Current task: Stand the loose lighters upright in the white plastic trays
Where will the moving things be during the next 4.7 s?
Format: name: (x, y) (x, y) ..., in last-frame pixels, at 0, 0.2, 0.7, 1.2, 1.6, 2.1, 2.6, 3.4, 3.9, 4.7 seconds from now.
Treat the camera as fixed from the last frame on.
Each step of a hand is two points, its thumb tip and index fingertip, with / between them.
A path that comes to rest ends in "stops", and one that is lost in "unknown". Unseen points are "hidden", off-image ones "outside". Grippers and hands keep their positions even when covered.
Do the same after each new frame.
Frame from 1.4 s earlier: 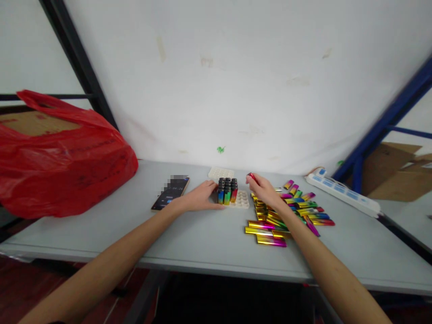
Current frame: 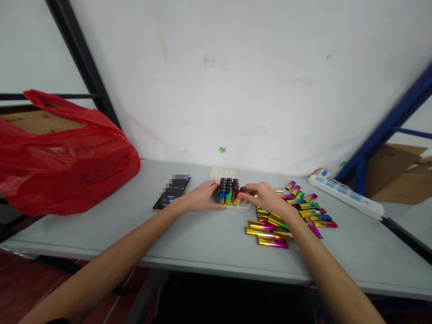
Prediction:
red and gold lighter: hidden hidden hidden hidden hidden (270, 189) (262, 173) (254, 180) (253, 181) (241, 188)
right hand: (239, 194)/(248, 201) (236, 196)/(243, 202) (235, 199)/(240, 201) (237, 198)/(242, 201) (238, 195)/(244, 199) (272, 190)/(270, 190) (263, 173)/(261, 173) (247, 177)/(256, 191) (246, 178)/(253, 190) (238, 192)/(241, 194)

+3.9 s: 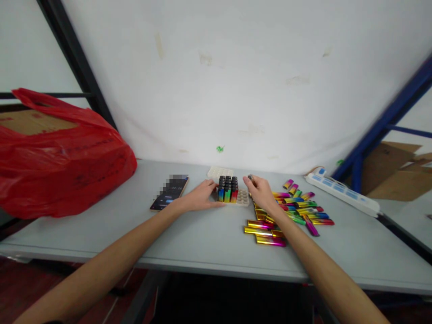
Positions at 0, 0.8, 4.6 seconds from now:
red and gold lighter: (251, 180) (239, 187) (239, 188)
right hand: (244, 177)/(251, 189) (236, 191)/(239, 193) (251, 185)/(252, 191)

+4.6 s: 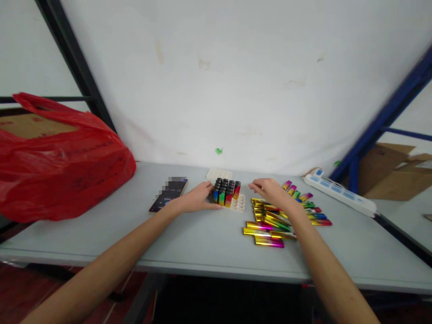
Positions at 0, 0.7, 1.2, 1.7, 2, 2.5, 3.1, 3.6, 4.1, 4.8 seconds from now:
blue and gold lighter: hidden (269, 196) (259, 189) (253, 189) (255, 184) (252, 185) (248, 184) (240, 192) stops
right hand: (250, 186)/(251, 193) (264, 203)/(261, 200) (256, 185)/(255, 187) (250, 177)/(250, 184) (246, 180)/(248, 186) (243, 182)/(252, 193) (242, 184)/(246, 191) (234, 191)/(243, 200) (234, 193)/(241, 195) (257, 195)/(257, 195)

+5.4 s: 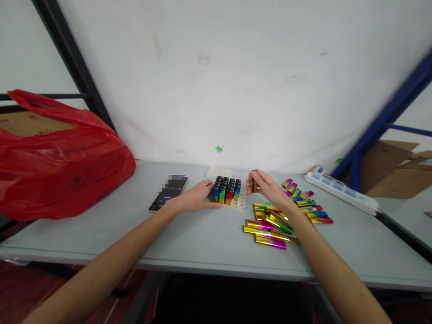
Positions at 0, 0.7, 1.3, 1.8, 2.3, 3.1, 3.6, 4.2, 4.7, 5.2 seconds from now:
silver and gold lighter: (253, 183) (250, 182) (239, 195) stops
red and gold lighter: hidden hidden hidden hidden (275, 201) (260, 178) (258, 178) (255, 184) (249, 185) (240, 197)
right hand: (252, 173)/(250, 183) (243, 180)/(252, 191) (238, 190)/(246, 199) (252, 189)/(255, 197) (269, 210)/(266, 208) (264, 169)/(269, 174) (251, 177)/(248, 174) (243, 181)/(254, 194) (241, 186)/(247, 194) (233, 198)/(241, 204)

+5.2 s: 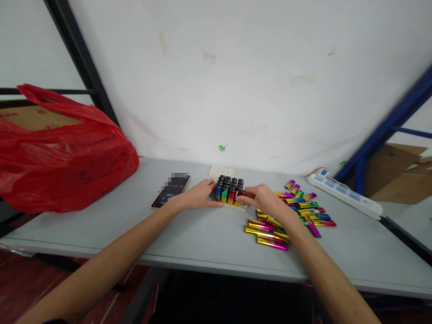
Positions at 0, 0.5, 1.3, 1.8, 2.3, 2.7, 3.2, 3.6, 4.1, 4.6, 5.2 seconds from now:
green and gold lighter: hidden (273, 194) (259, 184) (254, 185) (255, 183) (249, 186) (246, 189) stops
blue and gold lighter: hidden hidden hidden hidden hidden hidden hidden (261, 204) (265, 182) (261, 181) (256, 181)
right hand: (235, 197)/(243, 203) (261, 196)/(262, 197) (253, 177)/(259, 188) (251, 174)/(257, 192) (253, 175)/(245, 185) (248, 181)/(250, 182) (255, 197)/(254, 194) (262, 205)/(262, 204) (260, 176)/(263, 183) unknown

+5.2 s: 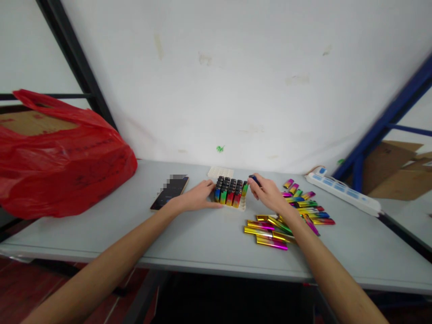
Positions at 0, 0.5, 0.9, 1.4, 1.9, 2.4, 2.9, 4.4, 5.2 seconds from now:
blue and gold lighter: (255, 181) (248, 189) (245, 191) (245, 191) (245, 191) (245, 191) (245, 191) (245, 191) hidden
magenta and gold lighter: (288, 184) (288, 184) (288, 184) (288, 183) (271, 184) (269, 176) (260, 183) (245, 195) (244, 197)
magenta and gold lighter: (293, 189) (293, 189) (293, 189) (293, 189) (293, 189) (293, 189) (293, 189) (293, 189) (284, 185)
right hand: (248, 180)/(252, 189) (245, 188)/(253, 195) (243, 192)/(250, 196) (282, 183)/(284, 179) (273, 186)/(269, 181) (264, 174)/(265, 173) (256, 171)/(262, 188) (244, 195)/(253, 200) (287, 185)/(288, 179)

